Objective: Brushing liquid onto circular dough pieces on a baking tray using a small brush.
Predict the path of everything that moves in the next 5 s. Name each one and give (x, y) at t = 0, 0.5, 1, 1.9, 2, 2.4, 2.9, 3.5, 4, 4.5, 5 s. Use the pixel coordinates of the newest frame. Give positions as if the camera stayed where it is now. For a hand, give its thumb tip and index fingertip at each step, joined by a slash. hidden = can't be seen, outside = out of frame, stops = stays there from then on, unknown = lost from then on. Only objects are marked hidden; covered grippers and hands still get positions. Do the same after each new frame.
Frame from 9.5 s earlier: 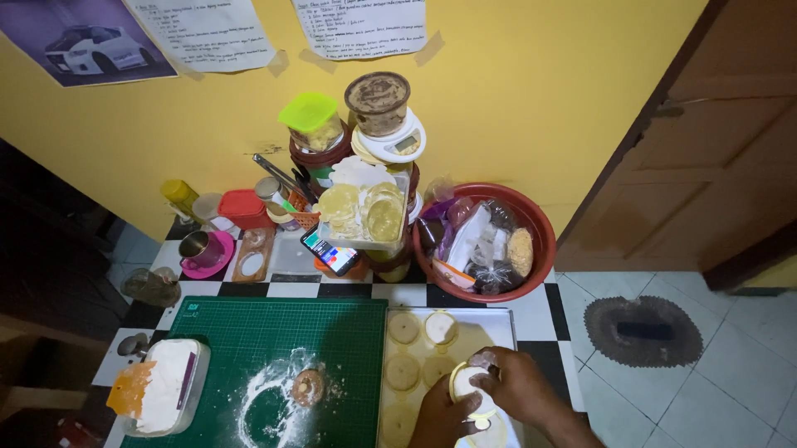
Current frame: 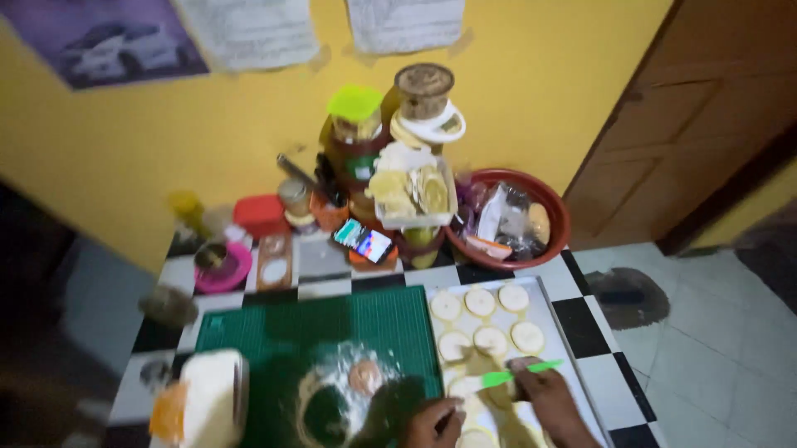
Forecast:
small green pastry brush: (513, 372) (556, 435) (526, 445) (511, 421) (498, 433) (513, 427) (539, 431) (565, 428) (571, 436) (579, 442) (590, 429)
right hand: (517, 371)/(508, 372) (551, 436)/(546, 434) (522, 446)/(516, 444) (502, 422)/(503, 428) (496, 430)/(493, 432) (505, 428)/(500, 427) (533, 428)/(531, 434) (565, 426)/(556, 429) (571, 438)/(564, 434) (581, 440)/(577, 438) (598, 427)/(597, 429)

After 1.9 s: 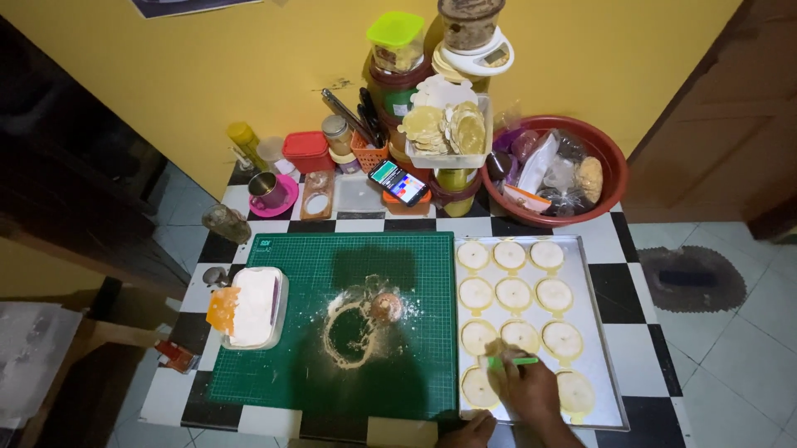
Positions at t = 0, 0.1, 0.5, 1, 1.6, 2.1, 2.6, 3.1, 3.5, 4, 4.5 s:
small green pastry brush: (511, 362) (496, 370) (511, 368) (536, 376) (564, 377) (569, 387) (579, 394) (594, 385) (642, 382) (655, 391) (642, 383)
left hand: outside/(498, 420) (494, 446)/(498, 419) (497, 430)/(499, 421) outside/(500, 425) outside/(543, 420) outside/(547, 419) outside/(551, 426) outside/(588, 424) outside/(590, 424) outside/(592, 426) outside/(597, 426)
right hand: (501, 361)/(502, 367) (494, 367)/(492, 369) (502, 367)/(500, 366) (530, 371)/(529, 377) (563, 375)/(555, 378) (568, 387)/(564, 384) (581, 393)/(579, 392) (602, 385)/(602, 387) (640, 383)/(632, 382) (662, 383)/(659, 391) (648, 378)/(640, 378)

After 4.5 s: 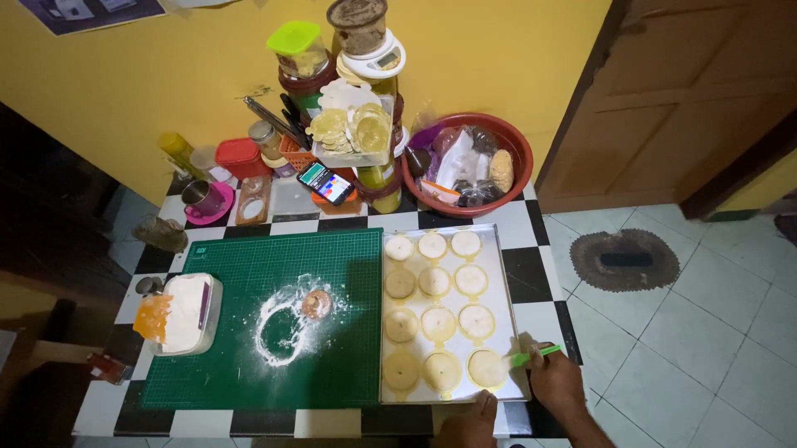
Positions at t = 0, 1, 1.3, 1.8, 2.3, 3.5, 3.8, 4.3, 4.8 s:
small green pastry brush: (533, 355) (509, 366) (506, 364) (510, 359) (518, 353) (470, 317) (407, 314) stops
left hand: (484, 442)/(494, 397) (490, 437)/(494, 396) (490, 441)/(492, 396) (485, 438)/(491, 396) (486, 439)/(490, 397) (433, 375)/(431, 351) (414, 355)/(414, 357) (417, 354)/(411, 352) (406, 363)/(405, 347)
right hand: (535, 349)/(534, 350) (511, 377)/(506, 369) (509, 375)/(505, 379) (511, 368)/(513, 372) (515, 355)/(516, 352) (464, 317)/(463, 318) (408, 309)/(405, 314) (412, 307)/(412, 307) (406, 295)/(405, 307)

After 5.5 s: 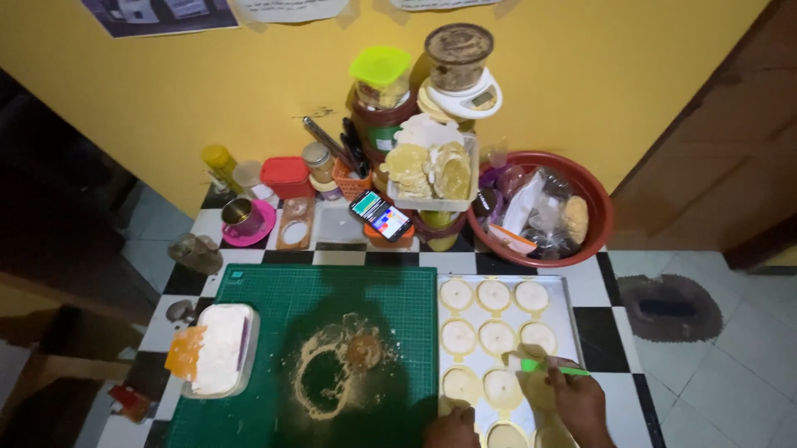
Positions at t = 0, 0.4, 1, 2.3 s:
small green pastry brush: (548, 367) (539, 370) (536, 379) (536, 403)
left hand: (482, 433)/(474, 421) (515, 440)/(508, 429) (506, 434)/(503, 433) (510, 446)/(509, 431)
right hand: (550, 362)/(545, 372) (537, 371)/(532, 372) (541, 373)/(535, 375) (535, 406)/(529, 396)

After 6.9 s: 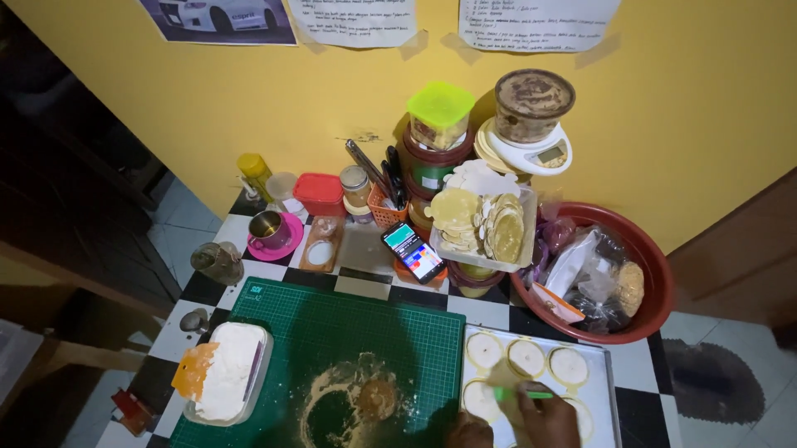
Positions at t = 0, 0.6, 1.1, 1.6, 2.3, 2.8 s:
small green pastry brush: (521, 395) (500, 392) (503, 390) (517, 386) (549, 397) (551, 392)
right hand: (518, 388)/(518, 391) (506, 384)/(500, 385) (512, 381)/(506, 391) (521, 381)/(519, 381) (546, 389)/(547, 388) (556, 390)/(548, 388)

